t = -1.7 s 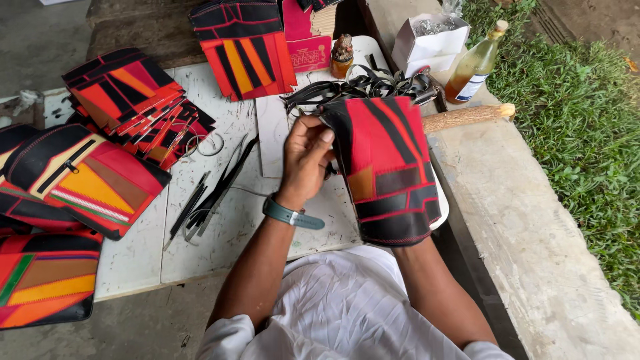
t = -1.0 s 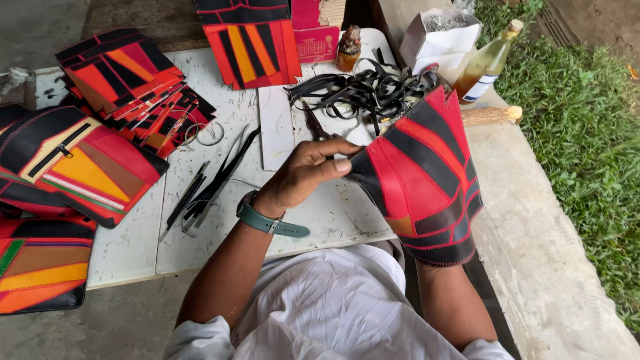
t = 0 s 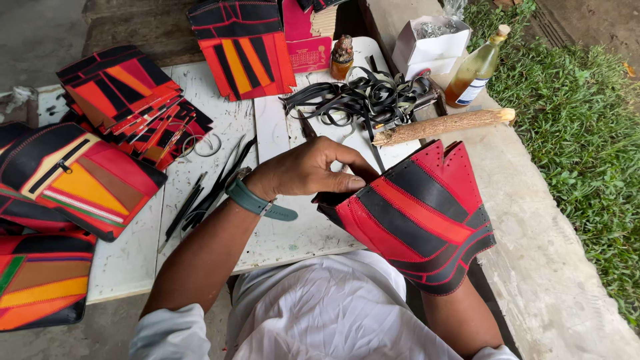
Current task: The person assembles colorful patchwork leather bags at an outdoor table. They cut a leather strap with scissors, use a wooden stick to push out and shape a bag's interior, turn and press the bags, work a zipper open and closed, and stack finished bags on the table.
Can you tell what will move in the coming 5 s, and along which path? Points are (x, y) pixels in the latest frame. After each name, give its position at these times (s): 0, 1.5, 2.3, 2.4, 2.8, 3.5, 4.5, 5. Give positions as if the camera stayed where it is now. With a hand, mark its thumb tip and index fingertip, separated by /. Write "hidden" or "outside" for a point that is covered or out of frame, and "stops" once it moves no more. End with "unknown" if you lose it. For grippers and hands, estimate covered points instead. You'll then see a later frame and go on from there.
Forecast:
red and black patchwork leather bag: (415, 214) (385, 177) (349, 208) (346, 209) (347, 209) (347, 208) (354, 190) (392, 191)
left hand: (362, 186)/(375, 179) (356, 142)/(369, 130) (365, 178)/(365, 166) (363, 176)/(367, 166) (359, 170)/(357, 164) (361, 176)/(355, 167) (396, 251)/(395, 239) (376, 162)/(369, 150)
right hand: (415, 171)/(408, 145) (380, 244)/(367, 211) (384, 187)/(382, 166) (384, 188)/(383, 172) (388, 183)/(378, 153) (378, 181)/(381, 173) (377, 193)/(339, 161) (416, 156)/(407, 152)

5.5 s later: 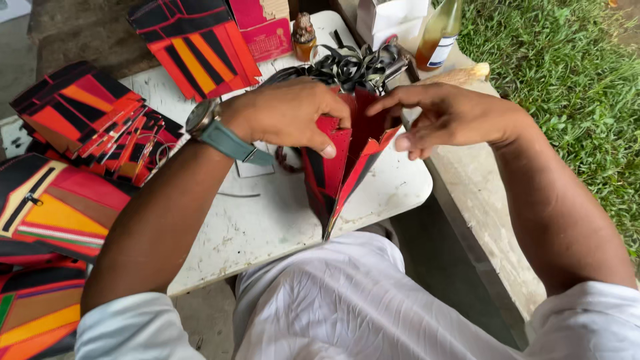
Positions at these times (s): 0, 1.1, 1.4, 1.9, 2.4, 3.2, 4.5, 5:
red and black patchwork leather bag: (347, 155) (345, 153) (345, 153) (345, 153) (345, 155) (338, 154) (346, 149) (342, 129)
left hand: (327, 152)/(338, 125) (346, 130)/(344, 124) (348, 131)/(347, 124) (350, 129)/(343, 123) (346, 129)/(338, 125) (340, 121)/(333, 114) (378, 211)/(364, 178) (329, 166)/(295, 124)
right hand: (405, 147)/(382, 122) (373, 132)/(366, 130) (372, 133)/(366, 130) (370, 132)/(369, 133) (367, 134)/(370, 135) (362, 148)/(363, 122) (368, 172)/(390, 125) (379, 168)/(398, 115)

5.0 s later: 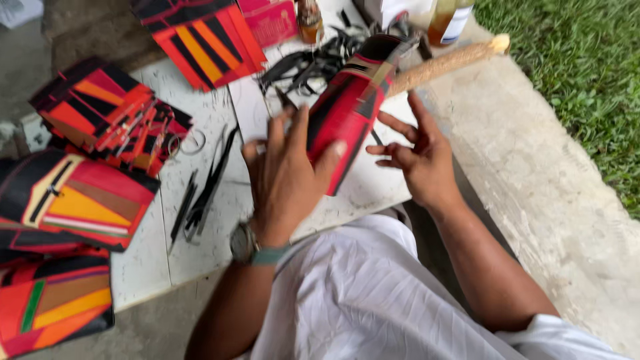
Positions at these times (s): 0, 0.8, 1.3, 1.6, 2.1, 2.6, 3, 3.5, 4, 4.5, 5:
red and black patchwork leather bag: (350, 112) (340, 144) (331, 148) (331, 147) (328, 147) (322, 149) (323, 150) (316, 147) (316, 155) (315, 178) (325, 180)
left hand: (338, 151)/(301, 108) (354, 166)/(331, 141) (345, 167)/(319, 132) (343, 167)/(317, 132) (335, 158)/(305, 127) (325, 158)/(293, 127) (325, 154)/(301, 129) (313, 142)/(289, 113) (325, 149)/(298, 90) (314, 155)/(304, 124) (322, 144)/(329, 138)
right hand: (389, 152)/(409, 95) (364, 170)/(380, 115) (356, 156)/(340, 129) (366, 147)/(363, 143) (334, 152)/(346, 113) (338, 143)/(344, 115) (334, 142)/(342, 115) (327, 145)/(329, 120) (327, 159)/(330, 135) (335, 176)/(315, 117) (350, 153)/(344, 140)

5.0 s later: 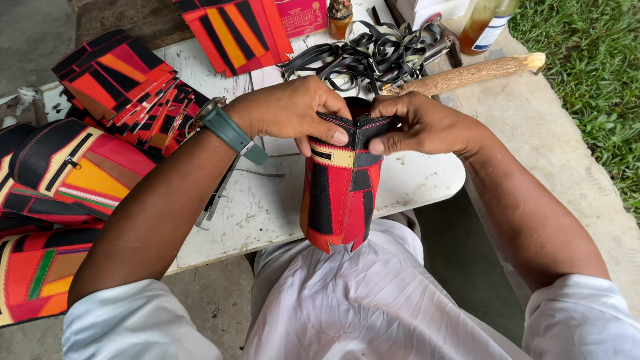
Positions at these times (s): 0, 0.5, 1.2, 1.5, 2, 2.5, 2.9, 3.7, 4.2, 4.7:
red and black patchwork leather bag: (342, 178) (347, 174) (355, 168) (348, 155) (351, 148) (324, 126) (322, 123) (333, 135) (431, 96) (553, 101)
left hand: (344, 141)/(351, 135) (352, 140)/(337, 131) (357, 141)/(353, 135) (346, 140)/(348, 125) (347, 130)/(344, 115) (306, 118)/(292, 115) (307, 111)/(302, 86) (324, 122)/(330, 100) (363, 101)/(350, 89) (469, 75)/(483, 61)
right hand: (372, 153)/(365, 139) (374, 144)/(390, 148) (376, 141)/(386, 144) (367, 128)/(372, 126) (362, 104)/(369, 107) (344, 139)/(352, 107) (324, 119)/(329, 91) (333, 127)/(315, 104) (481, 79)/(514, 14) (563, 146)/(629, 122)

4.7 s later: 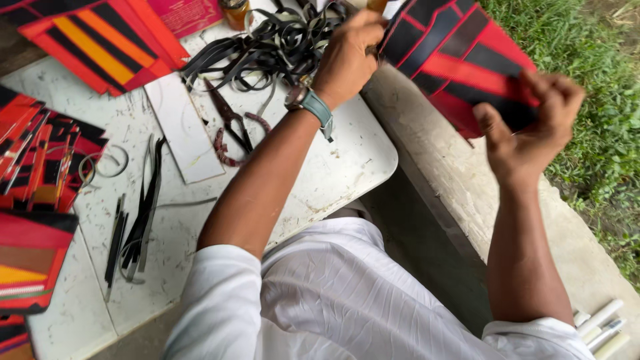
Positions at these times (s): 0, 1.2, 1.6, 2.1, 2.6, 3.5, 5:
red and black patchwork leather bag: (460, 62) (423, 95) (423, 95) (423, 95) (409, 6) (379, 33) hidden
left hand: (382, 52)/(392, 37) (106, 221)/(94, 216) (164, 209)/(153, 199) (392, 92)/(363, 41) outside (343, 10)/outside (80, 219)/(70, 213)
right hand: (477, 111)/(525, 81) (420, 171)/(433, 163) (418, 167)/(432, 173) (492, 167)/(521, 151) (408, 160)/(406, 135) (461, 187)/(439, 170) (443, 151)/(438, 149)

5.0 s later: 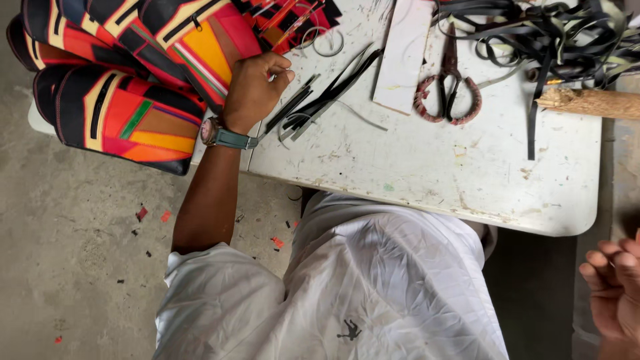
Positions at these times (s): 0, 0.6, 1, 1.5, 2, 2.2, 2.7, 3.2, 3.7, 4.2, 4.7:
curled dark leather strip: (313, 38) (313, 38) (313, 38) (313, 38) (323, 38) (377, 51) (406, 98) (447, 167) (519, 186) (533, 179) (578, 202)
thin curved leather strip: hidden hidden hidden hidden hidden (389, 52) (412, 105) (398, 100) stops
ring-shaped leather strip: (328, 41) (328, 41) (328, 41) (328, 41) (328, 41) (328, 41) (328, 41) (328, 41) (330, 45) (387, 89) (375, 90)
left hand: (292, 73)/(288, 64) (293, 90)/(292, 84) (278, 93)/(273, 90) (295, 42)/(290, 41) (331, 27)/(336, 16) (376, 52)/(379, 44) (412, 89)/(405, 86) (454, 166)/(449, 167) (321, 56)/(324, 51) (398, 102)/(401, 97) (524, 227)/(529, 195)
right hand: (624, 259)/(618, 253) (521, 217)/(536, 193) (417, 150)/(420, 139) (391, 157)/(390, 136) (412, 163)/(411, 146) (427, 162)/(427, 147) (450, 159)/(454, 147) (463, 160)/(463, 148) (521, 161)/(536, 162) (536, 161)/(548, 165) (559, 196)/(567, 200)

